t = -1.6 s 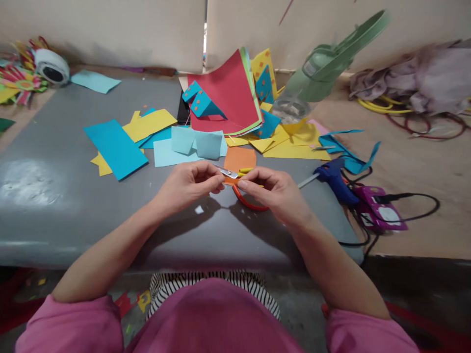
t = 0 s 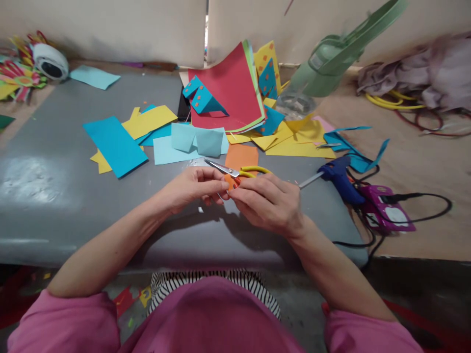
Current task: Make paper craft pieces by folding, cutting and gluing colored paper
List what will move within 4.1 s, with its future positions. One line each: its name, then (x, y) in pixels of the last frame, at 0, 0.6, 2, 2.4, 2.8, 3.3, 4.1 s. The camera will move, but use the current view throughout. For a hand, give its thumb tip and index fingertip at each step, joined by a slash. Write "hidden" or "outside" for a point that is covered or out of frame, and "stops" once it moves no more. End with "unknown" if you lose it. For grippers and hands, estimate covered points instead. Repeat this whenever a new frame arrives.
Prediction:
left hand: (234, 186)/(226, 189) (234, 189)/(226, 189) (227, 187)/(229, 191) (234, 191)/(235, 192) (231, 195)/(226, 201) (228, 179)/(223, 184) (232, 177)/(224, 177)
right hand: (233, 194)/(227, 197) (232, 192)/(228, 194) (232, 184)/(233, 185) (233, 181)/(235, 186) (229, 186)/(233, 188) (235, 178)/(239, 184) (230, 179)/(233, 185)

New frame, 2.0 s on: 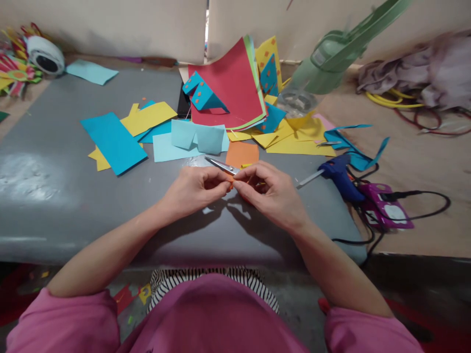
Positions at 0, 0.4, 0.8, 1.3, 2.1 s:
left hand: (228, 184)/(231, 189) (236, 188)/(236, 189) (232, 192)/(227, 198) (230, 176)/(224, 182) (234, 175)/(226, 175)

